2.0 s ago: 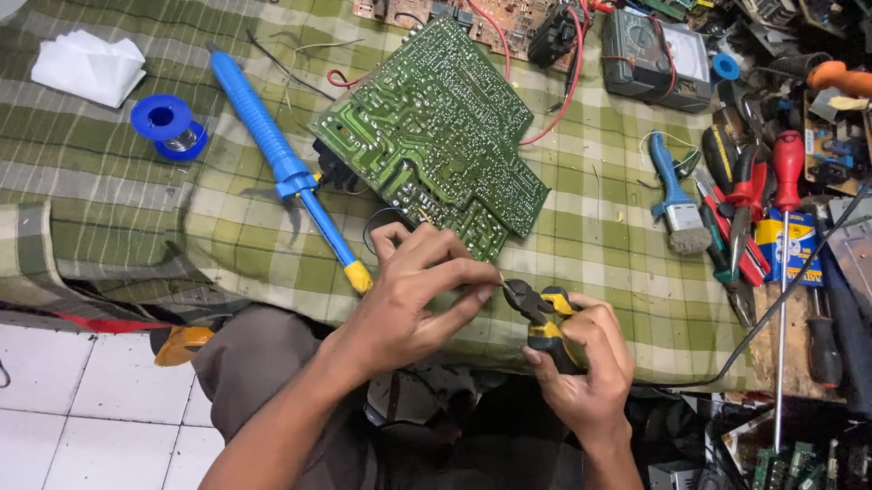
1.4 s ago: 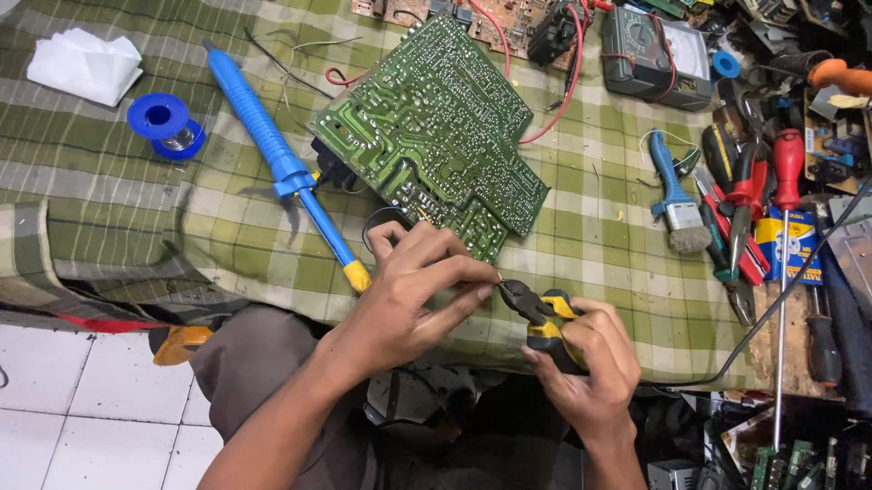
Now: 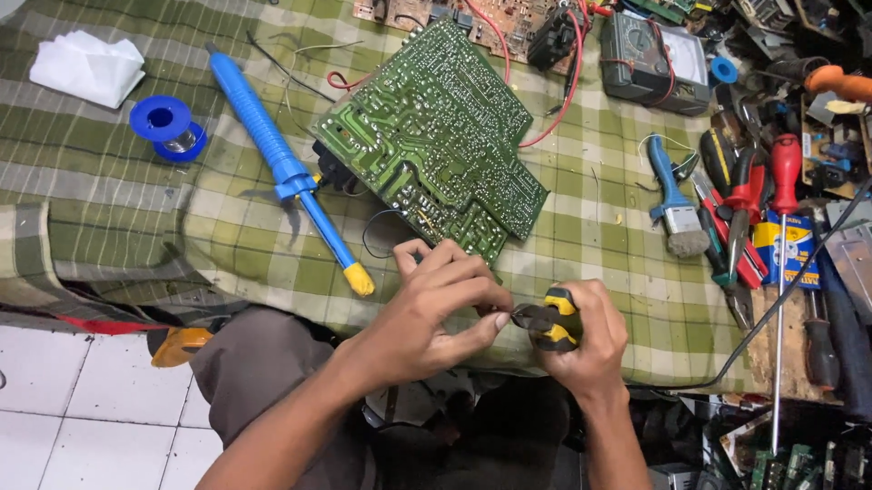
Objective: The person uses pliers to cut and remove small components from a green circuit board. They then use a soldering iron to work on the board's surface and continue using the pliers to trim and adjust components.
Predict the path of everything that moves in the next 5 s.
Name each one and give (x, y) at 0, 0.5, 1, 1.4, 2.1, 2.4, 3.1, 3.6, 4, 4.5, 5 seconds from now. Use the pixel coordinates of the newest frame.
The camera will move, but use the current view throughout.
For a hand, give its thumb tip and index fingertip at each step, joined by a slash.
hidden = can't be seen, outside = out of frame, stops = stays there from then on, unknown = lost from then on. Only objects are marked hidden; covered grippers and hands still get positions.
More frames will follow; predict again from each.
yellow and black cutting pliers: (552, 321) (550, 323) (552, 323) (557, 322) (513, 344) (512, 353) (518, 350) (531, 352) (544, 338) (548, 320) (526, 318)
left hand: (506, 320)/(503, 313) (506, 321)/(504, 314) (506, 320)/(506, 318) (512, 323)/(513, 315) (485, 291)/(489, 301) (489, 295)/(482, 307) (503, 300)/(493, 305) (506, 315)/(502, 310) (505, 323)/(499, 316) (499, 315)/(497, 315) (488, 309)/(479, 307)
right hand: (537, 314)/(555, 294) (535, 323)/(555, 296) (549, 296)/(553, 303) (548, 288)/(555, 297) (488, 366)/(485, 348) (492, 378)/(486, 376) (494, 368)/(492, 321) (509, 352)/(522, 324) (529, 322)/(547, 323) (544, 287)/(554, 301) (494, 329)/(503, 320)

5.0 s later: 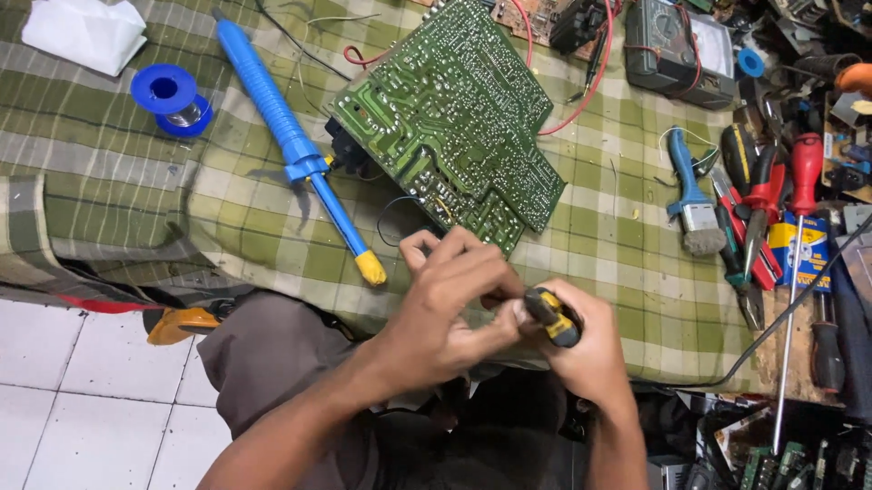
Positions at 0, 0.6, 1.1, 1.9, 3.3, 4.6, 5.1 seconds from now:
yellow and black cutting pliers: (552, 316) (644, 260) (644, 271) (644, 271) (670, 290) (566, 323) (566, 319)
thin wire: hidden hidden (550, 298) (543, 304) (519, 261) (522, 281) (522, 283)
left hand: (523, 308)/(511, 304) (531, 300)/(532, 297) (533, 301)/(538, 304) (530, 297)/(523, 303) (511, 270)/(518, 259) (517, 289)/(518, 287) (517, 295)/(513, 288)
right hand: (516, 324)/(525, 316) (621, 271)/(665, 254) (557, 310)/(549, 304) (573, 308)/(555, 311) (676, 315)/(675, 312) (552, 350)/(575, 344) (552, 319)/(577, 293)

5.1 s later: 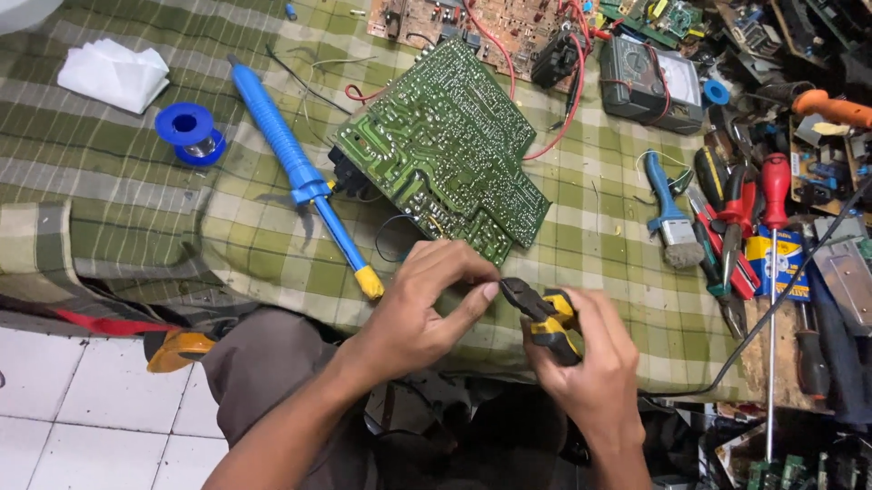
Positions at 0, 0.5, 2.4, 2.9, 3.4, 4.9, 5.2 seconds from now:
yellow and black cutting pliers: (544, 318) (557, 313) (617, 279) stops
thin wire: (499, 282) (507, 297) hidden hidden hidden (460, 277) (460, 277)
left hand: (494, 291)/(491, 287) (501, 305)/(499, 312) (466, 298)/(459, 288) (421, 287)/(456, 274) (422, 254)/(432, 238) (445, 273)/(444, 269) (447, 273)/(444, 268)
right hand: (532, 320)/(553, 295) (549, 304)/(563, 291) outside (621, 480)/(610, 449) (535, 312)/(521, 271) (552, 198)/(554, 199) (713, 154)/(716, 149)

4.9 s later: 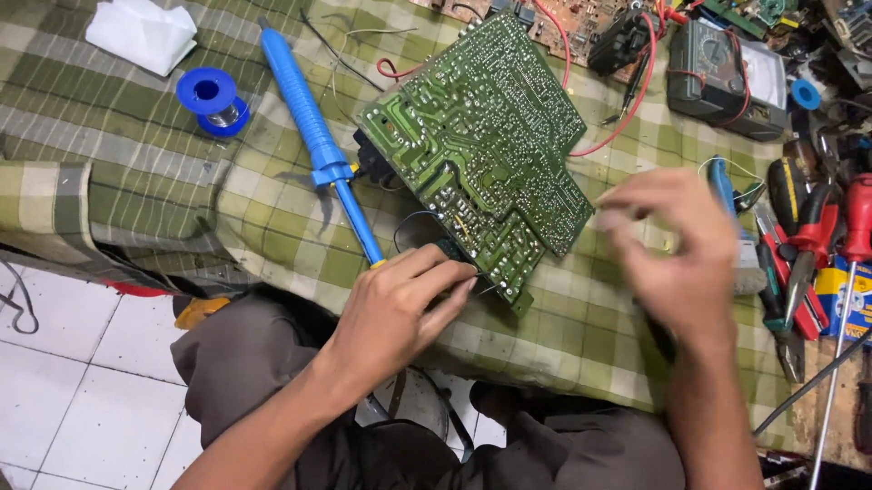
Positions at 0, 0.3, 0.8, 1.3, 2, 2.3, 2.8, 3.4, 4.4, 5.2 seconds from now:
orange-handled soldering iron: outside outside outside outside outside outside outside outside hidden (599, 383)
thin wire: (485, 290) (485, 291) (496, 266) hidden hidden hidden hidden hidden hidden hidden
left hand: (469, 284)/(468, 279) (471, 285)/(468, 278) (482, 276)/(483, 261) (478, 250)/(494, 257) (471, 254)/(476, 256) (467, 254)/(479, 258) (430, 255)/(468, 260) (449, 262)/(478, 262) (440, 267)/(473, 270) (440, 264)/(469, 267)
right hand: (604, 210)/(606, 211) (814, 174)/(819, 167) (519, 284)/(510, 259) (521, 283)/(515, 272) (575, 242)/(567, 232) (566, 247)/(559, 236) (667, 212)/(662, 202) outside unknown

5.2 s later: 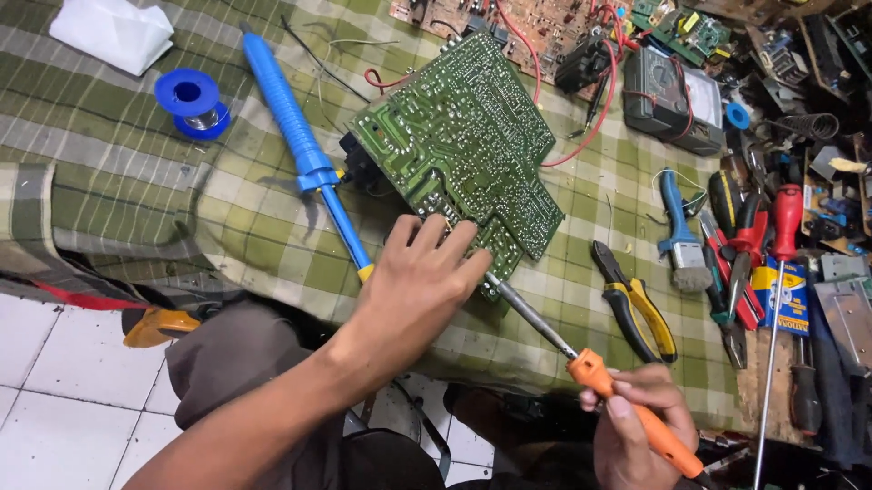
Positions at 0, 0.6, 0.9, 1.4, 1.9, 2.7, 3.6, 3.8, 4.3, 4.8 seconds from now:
orange-handled soldering iron: (591, 370) (586, 364) (585, 361) (585, 357) (588, 350) (589, 341) (591, 337) (590, 336) (588, 331) (584, 330)
left hand: (436, 266)/(465, 269) (440, 260)/(464, 266) (437, 259)/(464, 265) (445, 258)/(464, 266) (451, 255)/(467, 265) (447, 256)/(469, 259) (441, 253)/(466, 261) (449, 251)/(463, 264) stops
right hand: (614, 400)/(617, 393) (616, 398)/(619, 395) (619, 400)/(621, 396) (618, 395)/(618, 392) (621, 389)/(624, 385) (627, 380)/(628, 378) stops

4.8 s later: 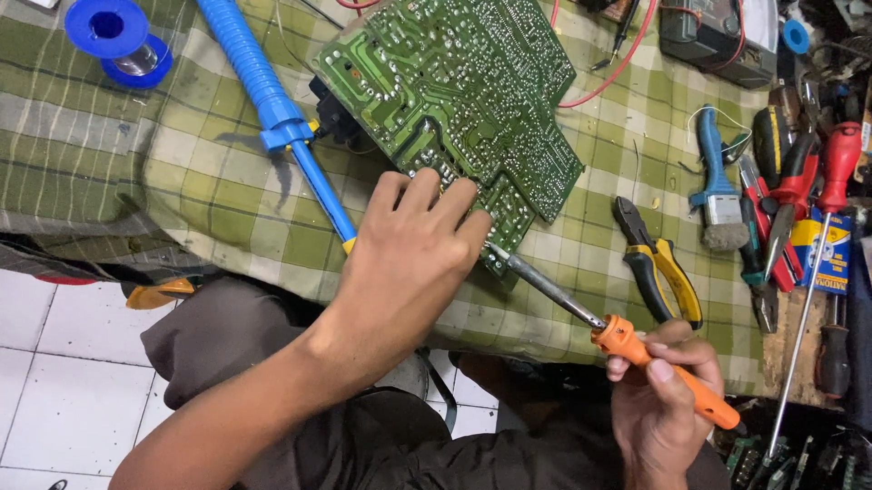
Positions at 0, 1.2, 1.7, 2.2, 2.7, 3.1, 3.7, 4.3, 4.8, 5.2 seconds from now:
left hand: (444, 229)/(458, 244) (446, 232)/(456, 252) (453, 234)/(460, 253) (442, 240)/(462, 250) (437, 243)/(462, 249) (434, 247)/(461, 250) (438, 243)/(460, 253) (427, 253)/(461, 246) (432, 240)/(461, 248) (431, 244)/(459, 255)

